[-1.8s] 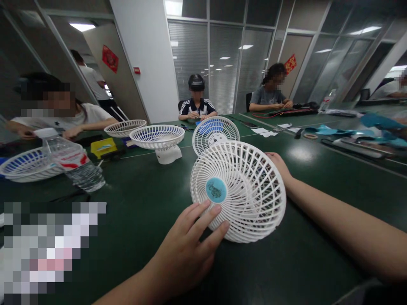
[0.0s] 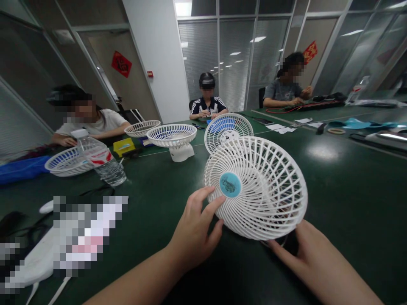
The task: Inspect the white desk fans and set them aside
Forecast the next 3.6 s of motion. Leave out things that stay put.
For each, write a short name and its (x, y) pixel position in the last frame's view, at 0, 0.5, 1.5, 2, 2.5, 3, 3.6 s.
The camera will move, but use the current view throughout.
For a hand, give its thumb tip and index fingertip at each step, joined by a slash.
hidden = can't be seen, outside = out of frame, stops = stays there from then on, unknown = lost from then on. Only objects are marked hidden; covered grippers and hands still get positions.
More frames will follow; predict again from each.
white spiral fan grille with blue center: (253, 186) (255, 187) hidden hidden (253, 188) (303, 174) (334, 129)
cream-white desk fan body: (261, 195) (263, 195) hidden hidden (260, 195) (308, 182) (335, 139)
left hand: (216, 219)/(224, 198) (216, 220)/(223, 198) (202, 198)/(202, 188) (204, 199)/(204, 189) (205, 199)/(204, 189) (216, 212)/(221, 204) (220, 221)/(226, 212)
right hand: (268, 239)/(268, 216) (270, 241)/(276, 209) unknown

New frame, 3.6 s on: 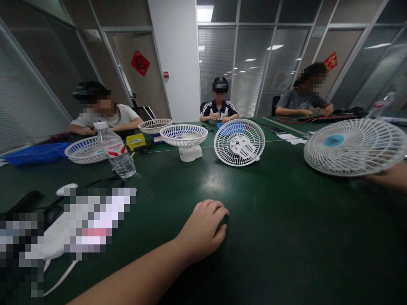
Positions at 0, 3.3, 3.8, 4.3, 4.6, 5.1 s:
white spiral fan grille with blue center: (353, 146) (353, 145) (356, 129) (275, 148) (248, 186) (247, 188)
white desk fan body: (239, 143) (242, 193) (241, 190) (247, 201) (250, 194) (252, 197)
left hand: (225, 226)/(232, 218) (222, 237)/(228, 234) (201, 196)/(197, 179) (200, 185)/(199, 172) (201, 185)/(207, 178) (206, 191)/(208, 185)
right hand: (360, 171)/(364, 164) (354, 174)/(386, 148) (354, 161)/(402, 140) (315, 199)/(342, 149) (284, 228)/(289, 198) (281, 233)/(288, 190)

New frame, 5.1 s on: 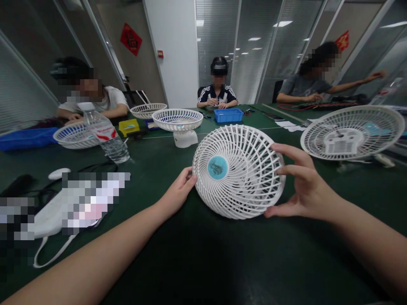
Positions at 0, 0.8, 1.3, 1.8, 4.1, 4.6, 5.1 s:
cream-white desk fan body: (350, 136) (350, 136) (350, 136) (350, 136) (263, 122) (246, 120) (227, 118)
left hand: (198, 174)/(200, 169) (197, 174)/(198, 168) (199, 176)/(200, 168) (194, 174)/(192, 163) (192, 169)/(194, 166) (193, 171)/(197, 168) (194, 172)/(196, 169)
right hand: (268, 212)/(277, 171) (269, 203)/(278, 152) (270, 202)/(279, 150) (269, 204)/(278, 154) (263, 132)/(262, 132) unknown

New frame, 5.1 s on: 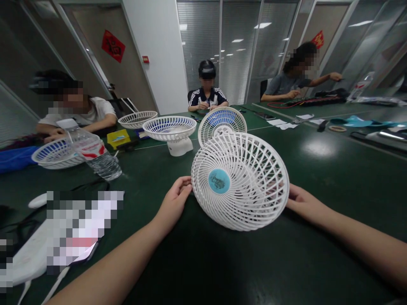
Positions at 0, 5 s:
white spiral fan grille with blue center: (239, 180) (328, 121)
cream-white desk fan body: (222, 125) (249, 202)
white desk fan body: (244, 187) (338, 133)
left hand: (193, 184)/(195, 180) (238, 254)/(240, 251)
right hand: (272, 207)/(263, 193) (327, 143)/(352, 125)

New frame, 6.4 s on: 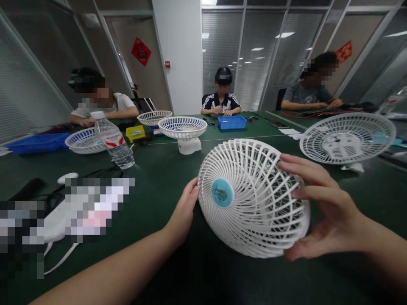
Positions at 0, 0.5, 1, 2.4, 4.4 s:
left hand: (197, 184)/(203, 177) (201, 186)/(201, 177) (200, 187)/(200, 177) (199, 186)/(200, 175) (222, 240)/(234, 218)
right hand: (288, 252)/(292, 193) (293, 250)/(294, 189) (305, 228)/(298, 176) (300, 240)/(299, 186) (331, 156)/(378, 154)

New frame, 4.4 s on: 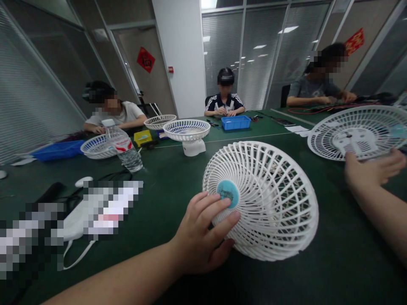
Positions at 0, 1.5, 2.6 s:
white desk fan body: (357, 137) (280, 132) (248, 131)
left hand: (228, 239)/(239, 217) (204, 185)/(207, 179) (204, 186)/(207, 182)
right hand: (344, 153)/(399, 150) (292, 149)/(295, 150) unknown

